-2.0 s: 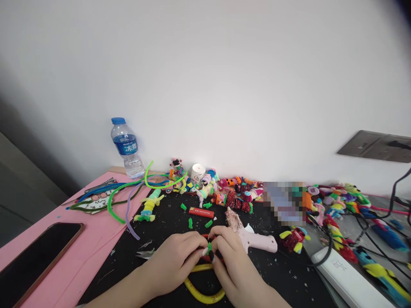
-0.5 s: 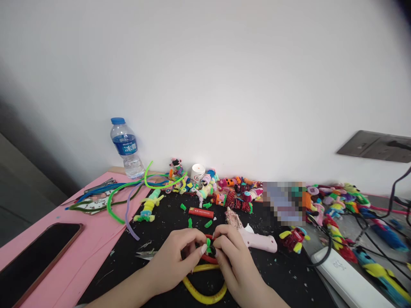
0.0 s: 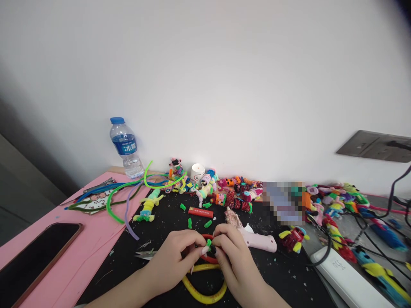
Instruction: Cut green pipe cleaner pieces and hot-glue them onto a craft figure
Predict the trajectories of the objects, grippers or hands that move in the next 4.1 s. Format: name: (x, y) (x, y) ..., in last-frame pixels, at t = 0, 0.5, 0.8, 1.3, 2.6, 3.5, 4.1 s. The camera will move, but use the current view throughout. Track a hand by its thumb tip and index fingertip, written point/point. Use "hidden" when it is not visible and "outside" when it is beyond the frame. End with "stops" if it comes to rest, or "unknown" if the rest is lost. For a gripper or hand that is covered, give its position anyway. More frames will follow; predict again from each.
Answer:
pink hot glue gun: (247, 237) (247, 237) (247, 237) (247, 237) (241, 236) (243, 244) (243, 244)
short green pipe cleaner piece: (209, 244) (210, 253) (211, 250) (208, 239) (198, 224) (204, 230) (205, 230)
left hand: (206, 248)/(205, 258) (204, 254)/(207, 261) (205, 249)/(211, 258) (204, 238)/(205, 251) (198, 225)/(196, 239) (201, 233)/(201, 247) (201, 233)/(201, 249)
right hand: (220, 248)/(213, 252) (219, 248)/(217, 257) (221, 244)/(217, 252) (219, 247)/(211, 245) (262, 250)/(245, 227) (242, 255)/(241, 260) (241, 256)/(238, 255)

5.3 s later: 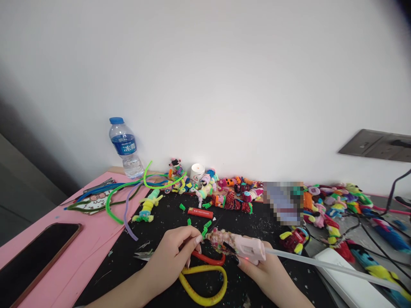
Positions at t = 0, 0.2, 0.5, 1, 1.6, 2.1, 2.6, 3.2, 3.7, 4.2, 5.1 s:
pink hot glue gun: (243, 245) (243, 245) (243, 245) (243, 244) (244, 243) (243, 239) (238, 239) (241, 241) (260, 245) stops
short green pipe cleaner piece: (204, 232) (204, 232) (204, 232) (204, 232) (204, 232) (204, 231) (203, 232) (204, 233) (206, 241) (207, 245) (210, 248)
left hand: (200, 235)/(200, 251) (200, 236)/(200, 251) (200, 235)/(200, 251) (200, 235)/(200, 250) (199, 234)/(200, 249) (200, 233)/(200, 248) (202, 234)/(200, 247) (202, 235)/(200, 249) (205, 241)/(204, 252) (207, 244)/(205, 257) (207, 247)/(205, 261)
right hand: (239, 257)/(235, 258) (239, 256)/(234, 256) (239, 256)/(233, 254) (240, 255)/(232, 253) (240, 253)/(237, 255) (241, 248)/(244, 253) (255, 250)/(241, 226) (262, 250)/(246, 228) (231, 249)/(220, 229) (221, 242)/(210, 235) (220, 246)/(214, 246)

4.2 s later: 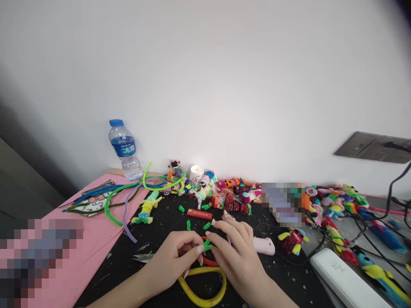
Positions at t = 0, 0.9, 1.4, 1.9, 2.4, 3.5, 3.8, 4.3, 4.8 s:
left hand: (207, 245)/(204, 258) (206, 248)/(204, 262) (206, 248)/(205, 262) (206, 245)/(205, 259) (206, 245)/(205, 258) (206, 245)/(205, 259) (206, 246)/(204, 261) (206, 247)/(205, 261) (206, 250)/(210, 251)
right hand: (220, 243)/(209, 235) (219, 247)/(213, 247) (219, 247)/(213, 247) (222, 246)/(213, 242) (223, 248)/(215, 245) (222, 250)/(214, 250) (221, 251)/(212, 245) (223, 251)/(213, 251) (223, 249)/(214, 247)

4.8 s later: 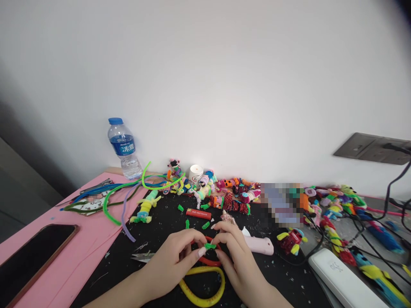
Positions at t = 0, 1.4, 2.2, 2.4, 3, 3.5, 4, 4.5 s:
short green pipe cleaner piece: (209, 246) (207, 248) (208, 248) (208, 248) (191, 220) (186, 222) (187, 225) (189, 224)
left hand: (205, 249)/(208, 251) (198, 247)/(202, 253) (201, 247)/(204, 253) (201, 248)/(204, 254) (184, 222)/(189, 223) (177, 222)/(187, 220) (183, 228)/(193, 225) (183, 224)/(197, 219)
right hand: (222, 249)/(213, 247) (219, 251)/(211, 249) (220, 251)/(212, 249) (220, 250)/(211, 249) (223, 244)/(215, 232) (224, 244)/(216, 234) (229, 240)/(220, 232) (229, 239)/(219, 233)

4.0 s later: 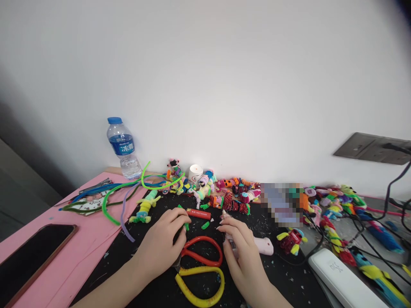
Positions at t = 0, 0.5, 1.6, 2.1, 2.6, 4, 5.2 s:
short green pipe cleaner piece: (186, 225) (188, 224) (196, 228) stops
short green pipe cleaner piece: (205, 225) (205, 225) (205, 225) (208, 223) (217, 237) (209, 251) (206, 253)
left hand: (182, 228)/(193, 225) (182, 224)/(196, 219) (199, 246)/(211, 236) (201, 246)/(214, 231) (204, 254)/(219, 244) (203, 250)/(208, 261) (205, 249)/(206, 265)
right hand: (229, 240)/(219, 232) (229, 239)/(218, 233) (229, 240)/(218, 234) (229, 239)/(218, 233) (225, 241)/(215, 234) (220, 257)/(216, 263) (217, 256)/(208, 251)

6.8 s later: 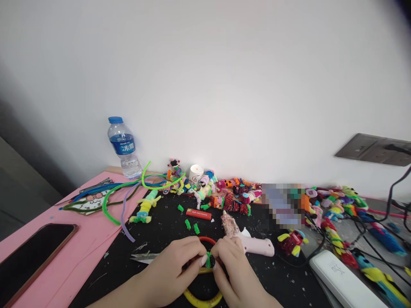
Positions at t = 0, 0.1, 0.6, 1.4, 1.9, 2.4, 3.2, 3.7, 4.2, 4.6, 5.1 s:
pink hot glue gun: (245, 241) (245, 241) (245, 241) (245, 241) (245, 241) (245, 241) (245, 241) (245, 241) (245, 241) (245, 241) (236, 241)
short green pipe cleaner piece: (208, 259) (209, 259) (209, 262) (209, 248) (210, 247) (208, 249) (213, 257) (213, 262) (214, 260) (212, 257) (196, 223)
left hand: (203, 256)/(203, 270) (202, 257)/(202, 269) (201, 262)/(203, 275) (205, 248)/(209, 255) (206, 251)/(208, 260) (206, 251)/(206, 265) (210, 260)/(209, 269) (211, 259)/(209, 270) (211, 260)/(208, 269) (209, 254)/(205, 266) (193, 225)/(192, 236)
right hand: (219, 261)/(214, 269) (220, 261)/(214, 268) (217, 260)/(214, 268) (221, 252)/(215, 258) (222, 251)/(217, 256) (221, 253)/(216, 258) (224, 254)/(219, 265) (223, 255)/(218, 267) (224, 255)/(220, 268) (226, 251)/(219, 256) (250, 249)/(235, 229)

